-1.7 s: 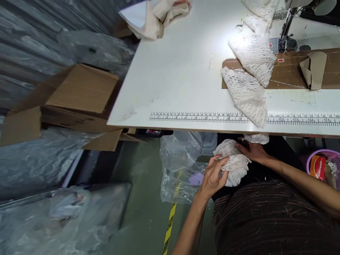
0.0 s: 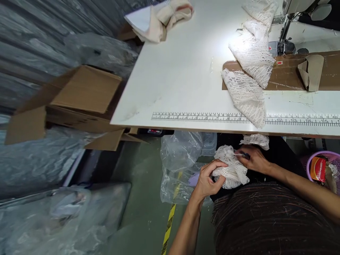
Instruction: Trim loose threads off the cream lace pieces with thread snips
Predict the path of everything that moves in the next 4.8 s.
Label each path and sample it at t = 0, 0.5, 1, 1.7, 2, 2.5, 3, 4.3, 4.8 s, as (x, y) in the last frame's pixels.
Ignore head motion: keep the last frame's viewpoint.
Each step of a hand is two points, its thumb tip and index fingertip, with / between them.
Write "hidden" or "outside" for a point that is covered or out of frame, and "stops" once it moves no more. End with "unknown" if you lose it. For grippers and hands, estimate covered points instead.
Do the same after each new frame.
blue and black thread snips: (242, 155) (253, 159) (291, 152) (263, 172) (262, 168) (266, 178) (251, 167) (268, 203) (274, 194)
stack of cream lace pieces: (231, 167) (232, 163) (213, 195) stops
cream lace piece: (255, 140) (255, 140) (257, 140) (236, 183) (239, 182) (243, 187) (240, 185) (187, 192) (233, 190)
cream lace piece: (245, 97) (245, 97) (245, 97) (245, 97) (245, 97) (245, 97) (245, 97) (239, 179) (256, 213)
left hand: (222, 174)/(227, 168) (226, 150)/(226, 140) (255, 143)/(247, 147) (243, 176)/(243, 156) (246, 174)/(245, 166) (250, 181)/(248, 155) (250, 174)/(249, 170) (211, 169)/(214, 156) (253, 183)/(251, 181)
right hand: (237, 156)/(233, 155) (248, 158)/(244, 157) (279, 147)/(271, 146) (247, 180)/(252, 174) (248, 176)/(248, 165) (250, 185)/(255, 183) (248, 164)/(253, 172) (254, 197)/(253, 201) (259, 194)/(256, 193)

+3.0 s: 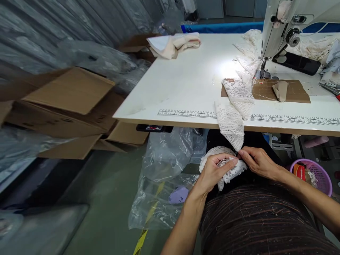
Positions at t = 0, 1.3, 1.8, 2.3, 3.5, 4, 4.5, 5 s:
blue and black thread snips: (241, 156) (253, 178) (258, 174) (243, 151) (245, 151) (237, 167) (261, 139) (244, 197)
stack of cream lace pieces: (211, 157) (211, 157) (211, 157) (211, 157) (211, 157) (211, 157) (222, 165) (218, 160)
cream lace piece: (232, 169) (195, 157) (226, 165) (223, 165) (230, 179) (228, 183) (222, 164) (218, 160)
cream lace piece: (231, 125) (231, 155) (244, 182) (239, 173) (237, 151) (228, 182) (222, 164) (218, 160)
cream lace piece: (239, 95) (239, 95) (239, 95) (239, 95) (239, 95) (239, 95) (236, 120) (231, 170)
left hand: (240, 160)/(238, 160) (210, 150)/(211, 144) (242, 165)/(241, 167) (237, 160)/(237, 162) (232, 171)/(233, 168) (221, 178)/(224, 165) (215, 156)/(215, 150) (208, 151)/(211, 148)
right hand: (238, 151)/(242, 163) (242, 175)/(242, 178) (246, 175)/(244, 176) (240, 152)/(243, 164) (234, 153)/(238, 157) (227, 175)/(228, 177) (250, 135)/(247, 144) (233, 192)/(246, 197)

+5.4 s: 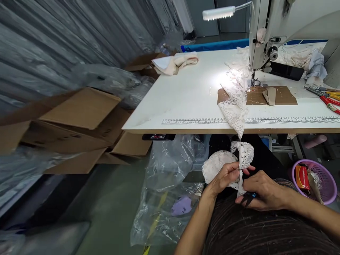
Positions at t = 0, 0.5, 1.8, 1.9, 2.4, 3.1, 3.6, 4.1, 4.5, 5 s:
blue and black thread snips: (249, 198) (241, 168) (245, 142) (246, 144) (256, 175) (240, 154) (240, 154) (246, 155) (250, 156) (236, 156)
cream lace piece: (239, 181) (233, 187) (229, 183) (227, 179) (221, 171) (223, 175) (222, 174) (223, 174) (225, 168) (226, 178)
cream lace piece: (244, 152) (244, 152) (235, 143) (235, 143) (241, 187) (236, 171) (236, 171) (238, 171) (246, 171) (231, 175)
left hand: (239, 172)/(245, 177) (237, 173)/(235, 170) (234, 165)/(233, 168) (230, 162)/(231, 165) (242, 170)/(240, 170) (236, 160)/(237, 162) (237, 160)/(237, 163) (238, 160)/(237, 163) (234, 167)/(232, 155) (229, 167)/(228, 168)
right hand: (237, 200)/(249, 203) (242, 161)/(242, 176) (235, 142)/(239, 144) (235, 143)/(239, 147) (239, 175)/(241, 177) (238, 151)/(244, 165) (240, 149)/(244, 163) (236, 155)/(244, 166) (239, 161)/(244, 165) (230, 157)/(230, 164)

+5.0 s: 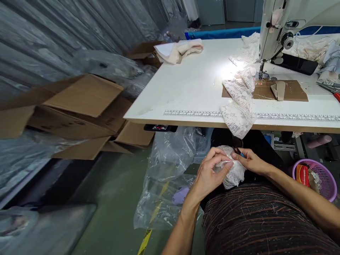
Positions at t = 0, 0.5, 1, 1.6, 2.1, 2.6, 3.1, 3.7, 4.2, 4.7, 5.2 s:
blue and black thread snips: (239, 152) (239, 154) (254, 138) (249, 194) (261, 179) (239, 153) (240, 155) (254, 139) (251, 183) (243, 156) (240, 154)
cream lace piece: (233, 171) (221, 169) (218, 155) (218, 155) (218, 155) (218, 155) (218, 155) (218, 155) hidden hidden hidden
cream lace piece: (237, 119) (237, 119) (238, 123) (231, 168) (238, 179) (233, 174) (231, 172) (236, 167) (225, 167) (226, 175) (225, 173)
cream lace piece: (239, 91) (239, 91) (239, 91) (239, 91) (239, 91) (239, 91) (239, 91) (230, 121) (237, 183) (239, 165) (238, 164)
left hand: (231, 163)/(231, 164) (219, 162)/(217, 157) (220, 152)/(223, 148) (217, 152)/(222, 151) (239, 167)/(240, 165) (237, 162)/(239, 162) (238, 161)/(238, 163) (237, 160)/(237, 164) (238, 163)/(242, 158) (241, 158)/(242, 159) (240, 156)/(239, 160)
right hand: (233, 153)/(232, 160) (231, 156)/(232, 158) (245, 133)/(246, 142) (231, 196)/(237, 197) (244, 178)/(242, 168) (238, 149)/(241, 160) (237, 157)/(244, 167) (241, 138)/(241, 139) (245, 187)/(246, 188) (245, 150)/(248, 164) (238, 152)/(246, 163)

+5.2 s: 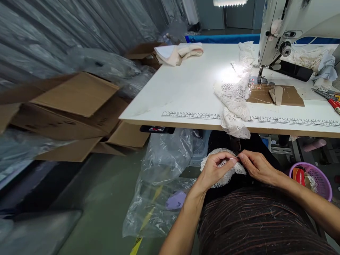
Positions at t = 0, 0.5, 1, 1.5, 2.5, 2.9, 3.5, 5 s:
blue and black thread snips: (239, 157) (248, 161) (250, 159) (252, 165) (247, 155) (240, 161) (257, 148) (258, 141)
cream lace piece: (223, 177) (223, 173) (227, 179) (223, 178) (223, 179) (222, 179) (226, 170) hidden
cream lace piece: (236, 168) (240, 173) (238, 163) (237, 172) (233, 173) (234, 172) (244, 158) (226, 167)
left hand: (239, 160)/(237, 163) (232, 165)/(231, 157) (235, 165)/(234, 151) (241, 164)/(234, 167) (239, 162)/(238, 165) (239, 162)/(237, 165) (229, 180)/(229, 161) (218, 153)/(217, 146)
right hand: (237, 155)/(244, 167) (238, 164)/(242, 168) (239, 163)/(241, 167) (239, 165)/(238, 169) (239, 156)/(239, 161) (238, 159)/(245, 170) (249, 150)/(250, 154) (245, 139)/(248, 143)

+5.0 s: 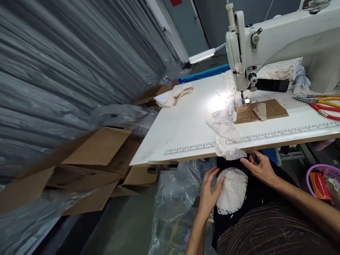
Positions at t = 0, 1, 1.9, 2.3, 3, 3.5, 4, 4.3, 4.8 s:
blue and black thread snips: (255, 157) (245, 183) (244, 170) (244, 164) (252, 194) (246, 183) (237, 179) (236, 180) (252, 176)
cream lace piece: (232, 190) (220, 184) (220, 184) (220, 184) (220, 184) hidden hidden hidden hidden
cream lace piece: (229, 149) (235, 200) (232, 201) (234, 197) (215, 190) (223, 198) (225, 206) (226, 205) (229, 194)
cream lace piece: (224, 125) (224, 125) (224, 125) (235, 159) (240, 195) (240, 205) (237, 203) (238, 202) (250, 191)
left hand: (222, 177)/(220, 169) (234, 190)/(238, 187) (233, 186)/(236, 189) (234, 184)/(238, 185) (225, 185)/(227, 177) (236, 189)/(236, 190) (233, 186)/(235, 188) (233, 186)/(235, 189) (233, 188)/(229, 177)
right hand: (241, 159)/(247, 161) (242, 185)/(246, 195) (232, 182)/(241, 191) (236, 165)/(238, 166) (241, 194)/(238, 197) (240, 187)/(244, 194) (233, 178)/(238, 189) (233, 182)/(240, 191) (241, 184)/(248, 186)

